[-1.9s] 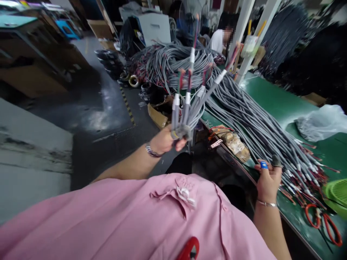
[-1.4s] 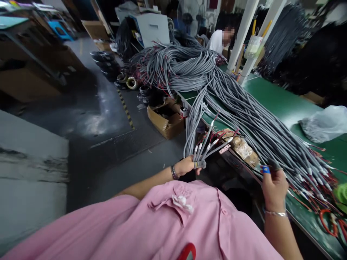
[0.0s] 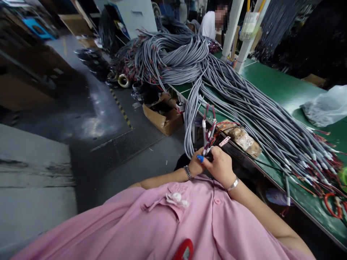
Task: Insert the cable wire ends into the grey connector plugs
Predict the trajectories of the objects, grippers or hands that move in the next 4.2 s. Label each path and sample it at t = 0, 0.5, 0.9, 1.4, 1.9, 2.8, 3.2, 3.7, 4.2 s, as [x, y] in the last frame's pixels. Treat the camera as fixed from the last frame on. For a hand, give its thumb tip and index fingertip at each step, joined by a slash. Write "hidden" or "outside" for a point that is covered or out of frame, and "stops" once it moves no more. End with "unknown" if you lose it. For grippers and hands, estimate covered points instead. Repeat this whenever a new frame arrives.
bunch of grey cables with stripped ends: [202, 141] [207, 150] [175, 132] [186, 139] [200, 141] [203, 144] stops
left hand: [214, 158]/[213, 154] [211, 172]/[216, 157] [182, 140]/[187, 143] [194, 151]/[197, 153] [214, 153]/[216, 154] [216, 157]/[211, 162] [215, 153]/[211, 156] [217, 156]/[211, 159] [216, 157]/[211, 160]
right hand: [201, 157]/[208, 157] [212, 163]/[212, 162] [218, 169]/[215, 166] [213, 163]/[212, 159] [212, 162]/[214, 159] [216, 153]/[216, 156] [218, 156]/[219, 160] [216, 152]/[217, 154] [215, 152]/[215, 154]

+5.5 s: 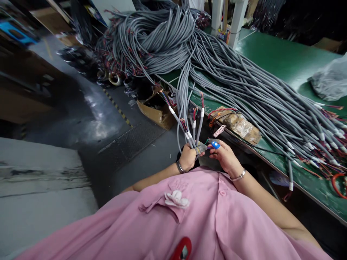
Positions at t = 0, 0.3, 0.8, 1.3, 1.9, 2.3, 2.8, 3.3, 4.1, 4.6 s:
bunch of grey cables with stripped ends: [192, 135] [194, 136] [192, 135] [196, 137] [192, 134] [197, 130] stops
left hand: [207, 146]/[204, 149] [207, 147]/[205, 151] [206, 145]/[204, 149] [209, 148]/[206, 151] [205, 145]/[203, 147] [210, 143]/[207, 146] [213, 141]/[210, 144] [212, 142]/[209, 145] [211, 139]/[209, 141] [211, 140]/[209, 142]
right hand: [213, 143]/[210, 143] [208, 144]/[209, 145] [209, 144]/[210, 146] [210, 144]/[211, 146] [222, 139]/[216, 143] [224, 129]/[217, 134] [228, 125]/[219, 130] [234, 126]/[219, 133] [226, 126]/[220, 130] [228, 126]/[221, 131]

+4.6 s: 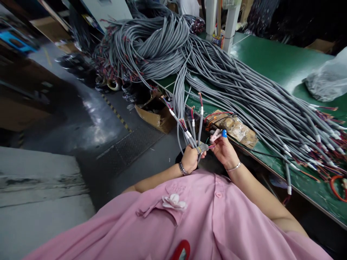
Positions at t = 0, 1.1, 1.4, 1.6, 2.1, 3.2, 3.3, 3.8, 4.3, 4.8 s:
bunch of grey cables with stripped ends: [193, 134] [192, 134] [192, 135] [189, 135] [194, 142] [192, 139] [191, 138] [190, 137] [192, 138] [191, 135]
left hand: [206, 145]/[205, 147] [206, 143]/[204, 145] [206, 144]/[204, 146] [203, 146]/[202, 147] [209, 156]/[206, 158] [206, 149]/[205, 152] [205, 148]/[205, 152] stops
right hand: [223, 131]/[216, 135] [222, 130]/[216, 134] [225, 130]/[216, 135] [225, 132]/[213, 138] [207, 150]/[208, 151] [209, 147]/[209, 149] [209, 147]/[209, 149] [208, 149]/[210, 152] [207, 148]/[209, 150] [223, 136]/[217, 140]

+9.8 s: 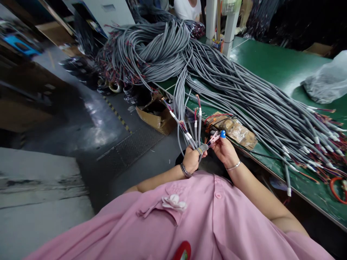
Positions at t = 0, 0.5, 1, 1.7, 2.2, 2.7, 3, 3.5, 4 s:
bunch of grey cables with stripped ends: [194, 136] [191, 138] [194, 144] [196, 142] [192, 140] stops
left hand: [207, 145]/[206, 148] [204, 148]/[203, 151] [209, 159]/[206, 161] [208, 152]/[207, 155] [205, 150]/[204, 153] stops
right hand: [222, 132]/[216, 135] [218, 141]/[211, 144] [204, 153]/[204, 154] [209, 149]/[210, 152] [207, 147]/[209, 151] [206, 147]/[209, 150] [206, 147]/[207, 149] [207, 146]/[209, 149] [208, 146]/[211, 151]

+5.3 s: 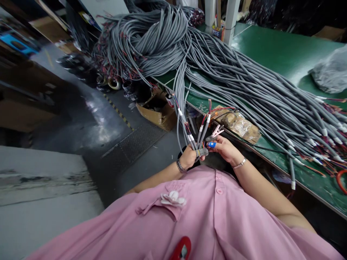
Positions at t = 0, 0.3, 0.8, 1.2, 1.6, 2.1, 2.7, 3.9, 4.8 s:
bunch of grey cables with stripped ends: [196, 137] [196, 138] [196, 138] [196, 133] [197, 130] [198, 131] [196, 132] [195, 132] [192, 133]
left hand: [207, 149]/[205, 153] [207, 150]/[205, 152] [206, 151]/[204, 154] [207, 146]/[207, 148] [208, 142]/[209, 144] [209, 143]/[209, 145] [209, 141]/[208, 147] [210, 141]/[208, 144] [207, 141]/[205, 143]
right hand: [210, 145]/[209, 140] [209, 147]/[209, 141] [207, 145]/[208, 142] [226, 130]/[217, 135] [225, 127]/[215, 131] [228, 127]/[216, 131] [224, 127]/[217, 131] stops

